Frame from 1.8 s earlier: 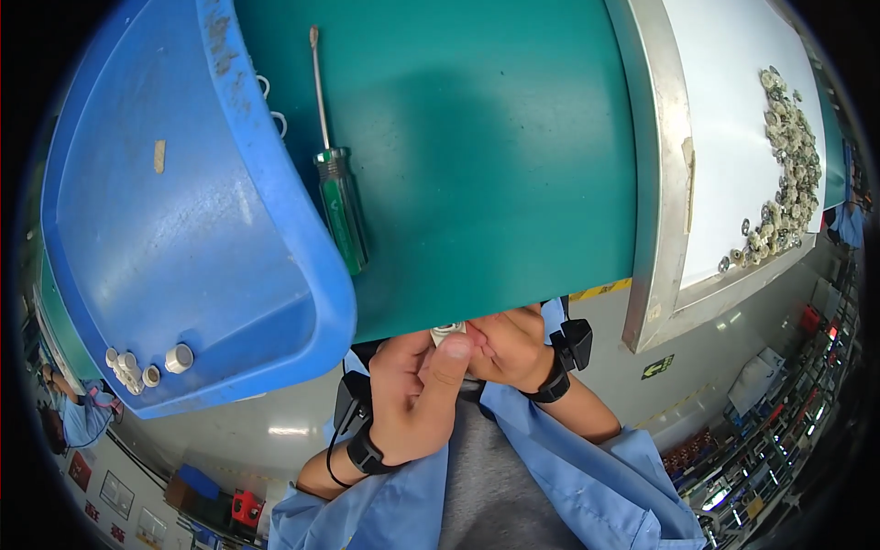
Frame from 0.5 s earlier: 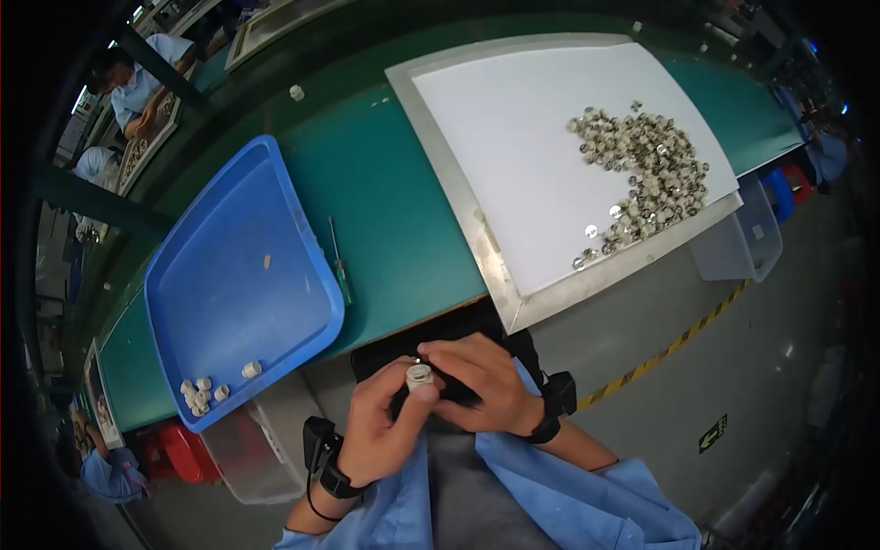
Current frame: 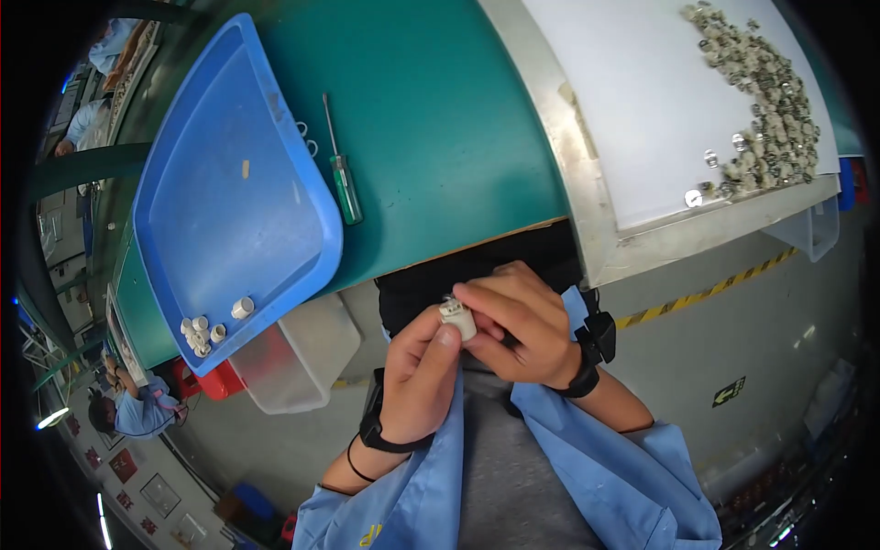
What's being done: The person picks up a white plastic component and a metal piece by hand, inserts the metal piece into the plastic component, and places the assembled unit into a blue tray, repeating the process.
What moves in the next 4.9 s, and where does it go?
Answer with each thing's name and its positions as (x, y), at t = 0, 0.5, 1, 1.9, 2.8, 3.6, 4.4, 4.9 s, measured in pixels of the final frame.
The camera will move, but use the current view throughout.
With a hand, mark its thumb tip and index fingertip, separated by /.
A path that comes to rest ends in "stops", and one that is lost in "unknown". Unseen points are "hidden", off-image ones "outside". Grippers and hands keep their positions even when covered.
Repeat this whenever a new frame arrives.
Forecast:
white plastic socket assembled with metal insert: (457, 319) (430, 289) (427, 289) (415, 353) outside outside hidden hidden
white plastic socket housing: hidden hidden hidden hidden hidden hidden (411, 313) (486, 262)
metal contact insert with wired disc: hidden hidden hidden hidden hidden (627, 127) (579, 238) (570, 267)
left hand: (455, 333)/(485, 318) (417, 300)/(452, 290) (412, 302)/(443, 284) (412, 356)/(428, 334) outside (203, 330)/(194, 329) (403, 337)/(406, 288) (487, 287)/(487, 222)
right hand: (461, 330)/(463, 288) (438, 309)/(434, 262) (429, 311)/(427, 266) (477, 369)/(468, 333) (760, 96)/(752, 81) (641, 158)/(641, 107) (602, 243)/(594, 205) (581, 274)/(581, 235)

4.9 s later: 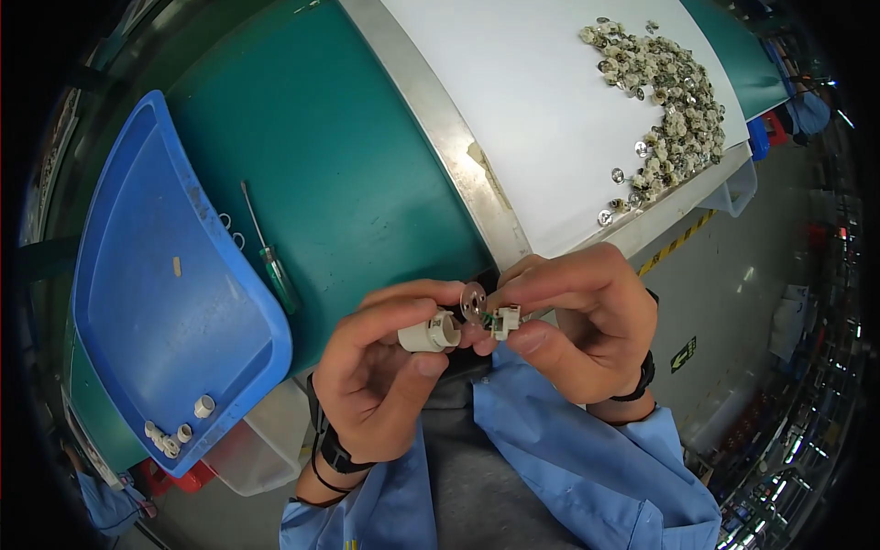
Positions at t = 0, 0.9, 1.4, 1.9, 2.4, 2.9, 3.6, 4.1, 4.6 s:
white plastic socket housing: (428, 333) (453, 355) (448, 355) (459, 352) (462, 359) (461, 363) (470, 361) (483, 374) (484, 373)
metal contact insert with wired disc: (503, 322) (467, 349) (467, 351) (492, 346) (487, 351) (481, 365) (488, 363) (500, 374) (500, 373)
left hand: (433, 353)/(421, 298) (418, 339)/(443, 320) (415, 333)/(448, 325) (426, 334)/(455, 326) (434, 353)/(451, 329) (434, 348)/(461, 337) (447, 344)/(469, 339) (464, 363)/(477, 353) (466, 362)/(478, 358)
right hand: (515, 325)/(507, 291) (483, 353)/(484, 335) (484, 356)/(480, 336) (504, 347)/(501, 330) (484, 373)/(503, 345) (490, 376)/(494, 352) (492, 366)/(499, 348) (499, 388)/(513, 359) (503, 387)/(518, 361)

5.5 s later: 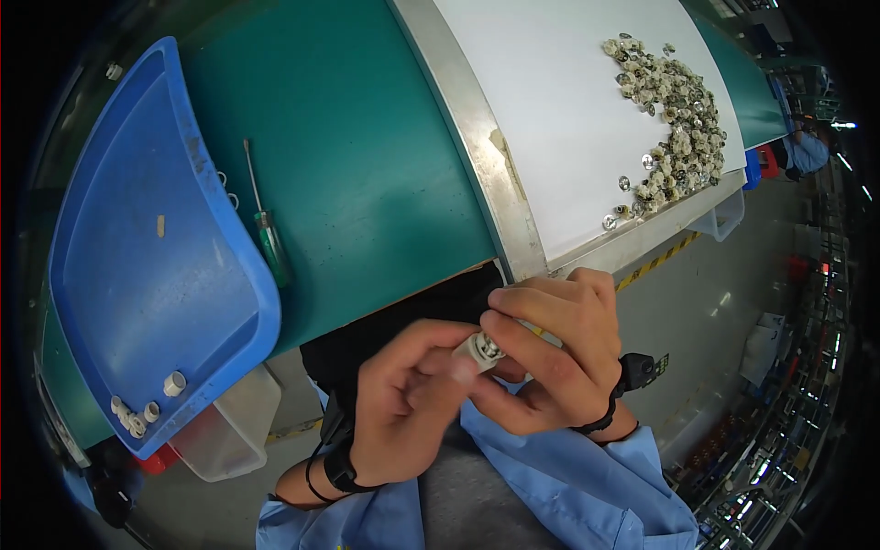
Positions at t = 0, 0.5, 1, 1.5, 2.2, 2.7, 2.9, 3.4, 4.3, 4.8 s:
white plastic socket housing: (474, 355) (441, 355) (431, 383) (440, 395) (449, 398) (455, 397) (461, 409) (458, 407) (497, 427) (497, 425)
metal contact insert with wired disc: (488, 346) (451, 340) (440, 374) (452, 387) (461, 392) (467, 390) (478, 403) (472, 399) (509, 421) (507, 421)
left hand: (468, 362)/(476, 331) (465, 368)/(460, 343) (449, 391)/(439, 364) (458, 412)/(450, 379) (469, 414)/(458, 384) (483, 410)/(464, 380) (491, 421)/(468, 384) (495, 419)/(466, 378) (512, 417)/(474, 398) (515, 423)/(481, 402)
right hand: (473, 366)/(487, 321) (452, 351)/(453, 320) (457, 387)/(441, 355) (474, 392)/(481, 385) (487, 384)/(496, 387) (493, 392)/(498, 390) (502, 405)/(507, 401) (502, 398)/(501, 395) (519, 428)/(523, 415) (502, 421)/(514, 413)

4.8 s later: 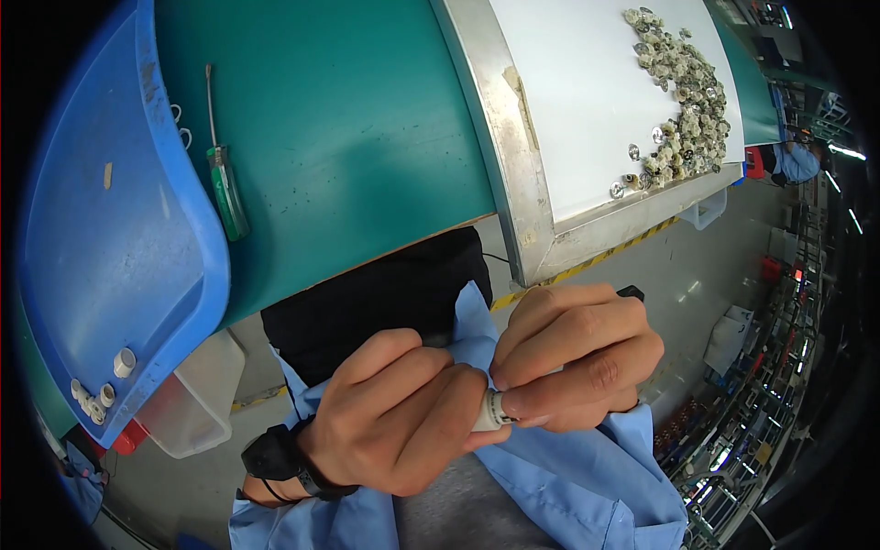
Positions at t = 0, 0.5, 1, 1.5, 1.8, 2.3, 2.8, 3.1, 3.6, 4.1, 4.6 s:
white plastic socket housing: (488, 411) (488, 414) (484, 407) (488, 412) (482, 399) (470, 393) (377, 351) (344, 314) (347, 312) (341, 310) (360, 354)
metal contact insert with wired disc: (502, 408) (507, 411) (503, 404) (508, 410) (502, 395) (485, 383) (373, 337) (338, 297) (342, 301) (336, 301) (363, 349)
left hand: (508, 409)/(470, 384) (513, 435)/(478, 387) (512, 427)/(474, 385) (510, 438)/(477, 393) (511, 432)/(477, 383) (488, 413)/(459, 371) (383, 364)/(405, 355) (335, 323)/(373, 316) (332, 323)/(356, 286) (338, 324)/(355, 284) (349, 352)/(371, 332)
right hand: (500, 410)/(513, 400) (509, 418)/(520, 403) (512, 414)/(519, 397) (509, 413)/(521, 405) (508, 403)/(520, 397) (492, 398)/(491, 377) (371, 360)/(375, 311) (351, 325)/(352, 280) (351, 316)/(348, 267) (348, 316)/(346, 276) (359, 352)/(351, 310)

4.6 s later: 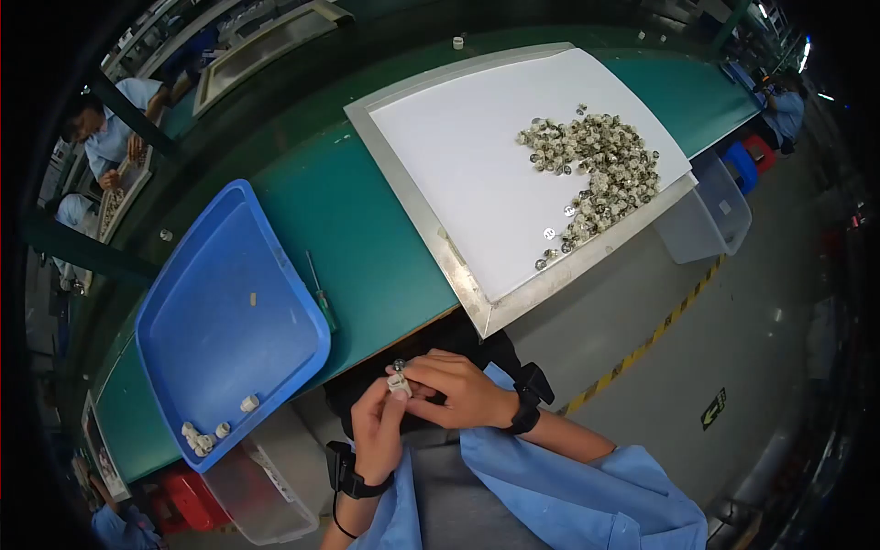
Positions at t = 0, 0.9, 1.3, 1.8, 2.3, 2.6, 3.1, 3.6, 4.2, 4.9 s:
white plastic socket housing: (399, 385) (408, 424) (392, 406) (394, 407) (415, 368) (416, 345) (381, 79) (450, 60) stops
metal contact insert with wired disc: (397, 377) (402, 412) (385, 396) (385, 397) (406, 360) (420, 334) (383, 71) (452, 52) stops
left hand: (393, 384)/(408, 377) (394, 405)/(402, 402) (378, 384)/(394, 373) (377, 384)/(391, 370) (393, 371)/(403, 368) (368, 366)/(373, 347) (380, 72)/(376, 63) (275, 73)/(279, 62) (196, 426)/(185, 427) (181, 402)/(173, 390)
right hand: (404, 394)/(396, 366) (391, 405)/(392, 380) (391, 388)/(388, 368) (388, 383)/(385, 362) (398, 374)/(394, 361) (458, 399)/(453, 385) (550, 215)/(552, 188) (563, 171)/(563, 161) (542, 138)/(545, 126) (528, 180)/(525, 159)

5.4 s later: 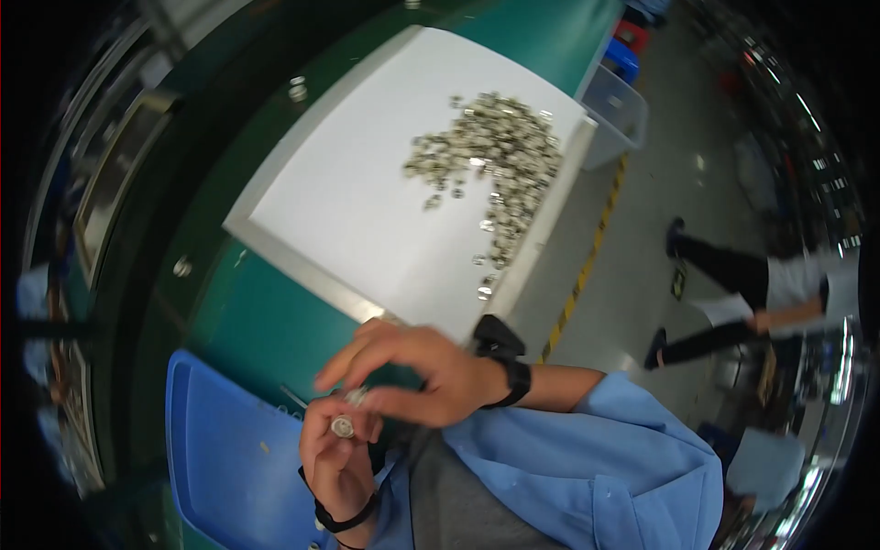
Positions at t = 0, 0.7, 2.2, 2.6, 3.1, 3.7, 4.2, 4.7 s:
white plastic socket housing: (342, 428) (311, 442) (349, 457) (356, 444) (345, 439) (378, 468) (356, 448) (366, 440)
metal contact insert with wired disc: (357, 396) (327, 412) (361, 424) (366, 404) (358, 429) (366, 461) (359, 446) (361, 427)
left hand: (332, 442)/(347, 412) (325, 420)/(307, 404) (384, 423)/(351, 411) (376, 427)/(345, 403) (366, 447)/(338, 421) (399, 466)/(360, 453) (377, 444)/(342, 449) (392, 446)/(360, 439)
right hand: (374, 394)/(355, 381) (344, 429)/(338, 408) (367, 420)/(348, 402) (372, 412)/(362, 392) (368, 431)/(351, 414) (377, 468)/(355, 451) (383, 469)/(342, 442) (378, 450)/(356, 421)

